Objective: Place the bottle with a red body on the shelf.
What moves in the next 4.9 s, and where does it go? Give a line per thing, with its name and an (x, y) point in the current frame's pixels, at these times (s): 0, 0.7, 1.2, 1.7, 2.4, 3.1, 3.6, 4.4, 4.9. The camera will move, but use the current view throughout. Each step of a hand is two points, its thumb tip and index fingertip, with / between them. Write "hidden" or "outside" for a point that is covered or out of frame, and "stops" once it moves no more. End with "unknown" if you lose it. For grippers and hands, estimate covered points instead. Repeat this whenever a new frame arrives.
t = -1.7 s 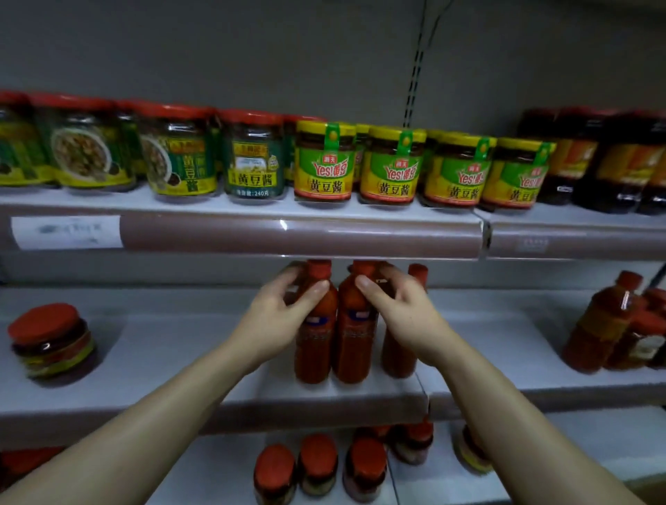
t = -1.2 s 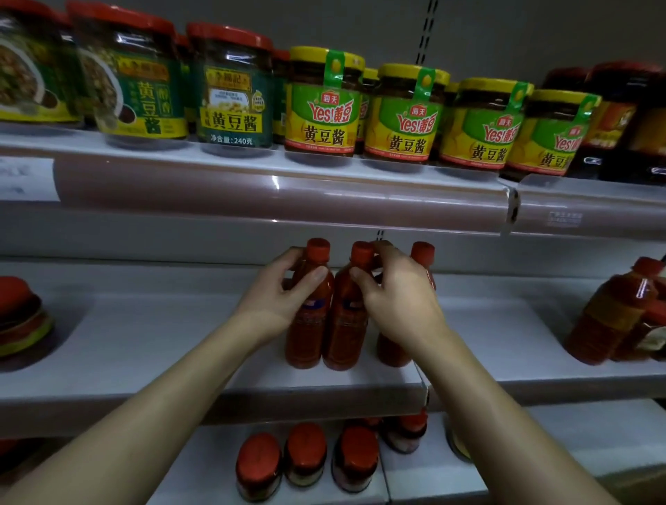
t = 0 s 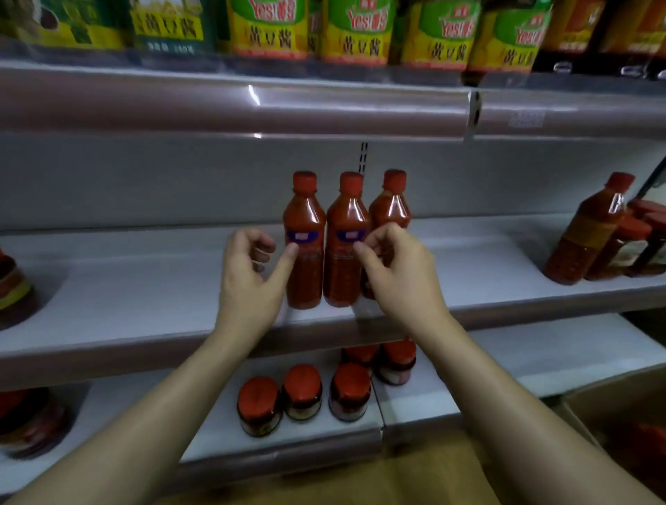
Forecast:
red sauce bottle with orange label: hidden hidden hidden hidden hidden outside outside (654, 434) outside
left hand: (293, 248)/(275, 244) (426, 99)/(446, 128) unknown
right hand: (357, 244)/(362, 247) (462, 89)/(462, 107) unknown

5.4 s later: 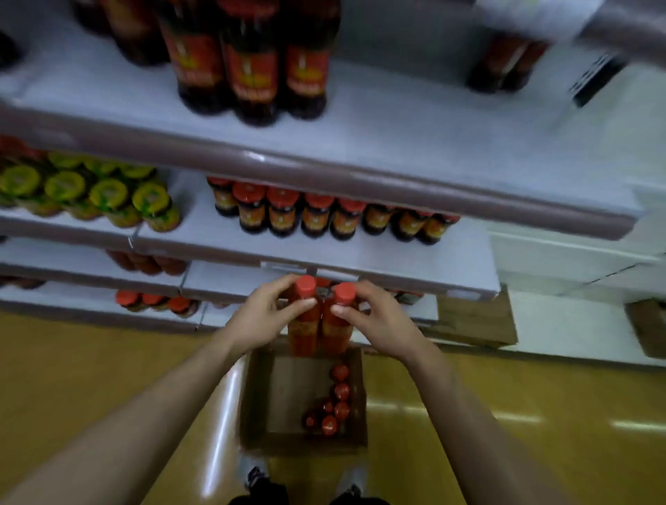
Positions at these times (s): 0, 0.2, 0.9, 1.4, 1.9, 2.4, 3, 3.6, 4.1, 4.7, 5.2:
red sauce bottle with orange label: (303, 318) (306, 293) (176, 273) (101, 259) (209, 310) (227, 308) (223, 301) (238, 276) (251, 274) (255, 269) (255, 269)
red sauce bottle with orange label: (338, 321) (350, 295) (261, 263) (176, 267) (243, 310) (256, 302) (259, 289) (271, 264) (287, 261) stops
left hand: (313, 300)/(316, 284) (319, 257)/(324, 244) (179, 211)/(197, 184) (102, 220)/(121, 205) (215, 297)/(219, 289) (231, 294)/(233, 291) (227, 288)/(231, 282) (242, 263)/(243, 256) (257, 263)/(258, 252) (248, 288)/(243, 273) (286, 349)/(288, 340)
right hand: (335, 307)/(334, 297) (348, 263)/(344, 255) (223, 216)/(226, 182) (127, 224)/(137, 210) (232, 297)/(233, 294) (243, 296)/(244, 292) (244, 288)/(243, 283) (253, 265)/(260, 257) (272, 260)/(281, 244) (279, 289)/(283, 284) (311, 357)/(317, 349)

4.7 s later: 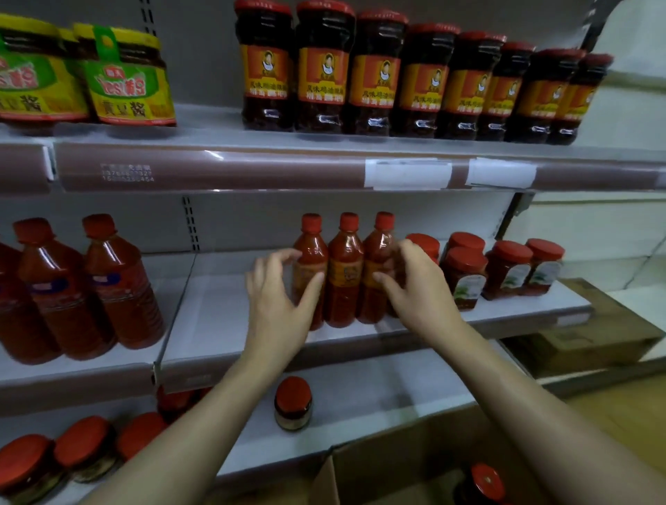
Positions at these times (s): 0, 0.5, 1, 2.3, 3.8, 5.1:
red sauce bottle with orange label: hidden outside outside outside (239, 352) (222, 287)
red sauce bottle with orange label: hidden outside outside outside (288, 352) (259, 283)
left hand: (322, 277)/(301, 255) (425, 420)/(417, 399) outside outside (238, 300)/(248, 287) (231, 286)/(227, 256)
right hand: (377, 274)/(382, 259) (478, 422)/(478, 399) outside outside (293, 296)/(299, 280) (251, 239)/(264, 228)

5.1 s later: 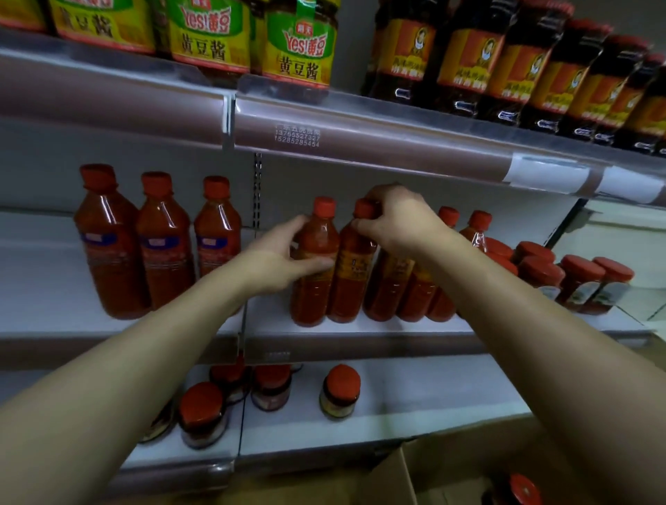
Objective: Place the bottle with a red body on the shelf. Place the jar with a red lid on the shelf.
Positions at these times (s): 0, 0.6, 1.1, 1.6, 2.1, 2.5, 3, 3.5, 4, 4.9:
red sauce bottle with orange label: (314, 264) (324, 262) (333, 264) stops
red sauce bottle with orange label: (353, 264) (361, 262) (366, 264) stops
dark chili jar with red lid: (515, 493) (515, 493) (515, 493) (515, 493) (515, 493) (513, 499) outside outside outside outside
left hand: (335, 264)/(325, 234) (341, 259)/(334, 227) (369, 319)/(357, 303) (504, 466)/(500, 439) outside outside outside outside/(459, 478) outside/(456, 484) outside/(626, 433)
right hand: (354, 220)/(364, 211) (367, 218)/(378, 209) (414, 279)/(420, 265) (534, 431)/(538, 411) (546, 488)/(531, 460) (533, 504)/(503, 479) outside/(494, 478) outside/(479, 502) outside/(479, 480) outside

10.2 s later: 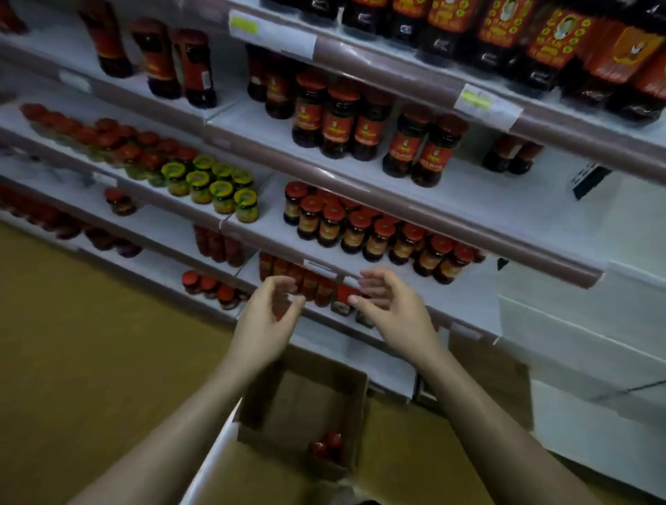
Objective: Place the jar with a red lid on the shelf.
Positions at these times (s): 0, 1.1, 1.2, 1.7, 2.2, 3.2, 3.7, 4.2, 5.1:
dark chili jar with red lid: (333, 445) (333, 445) (333, 445) (329, 445) (304, 407) (320, 366) (351, 298) (440, 204) (536, 243)
dark chili jar with red lid: (317, 452) hidden hidden (320, 452) (294, 411) (300, 369) (331, 298) (464, 193) (653, 225)
left hand: (303, 297)/(295, 282) (327, 430)/(317, 419) (325, 437)/(316, 423) (322, 449)/(317, 428) (301, 417)/(291, 403) (311, 371)/(294, 360) (337, 287)/(317, 275) (431, 169)/(408, 153) (552, 195)/(526, 188)
right hand: (351, 295)/(360, 272) (338, 433)/(330, 422) (334, 440)/(326, 427) (332, 447)/(323, 432) (304, 417)/(298, 399) (314, 372)/(317, 355) (341, 295)/(345, 275) (437, 186)/(441, 162) (534, 221)/(515, 207)

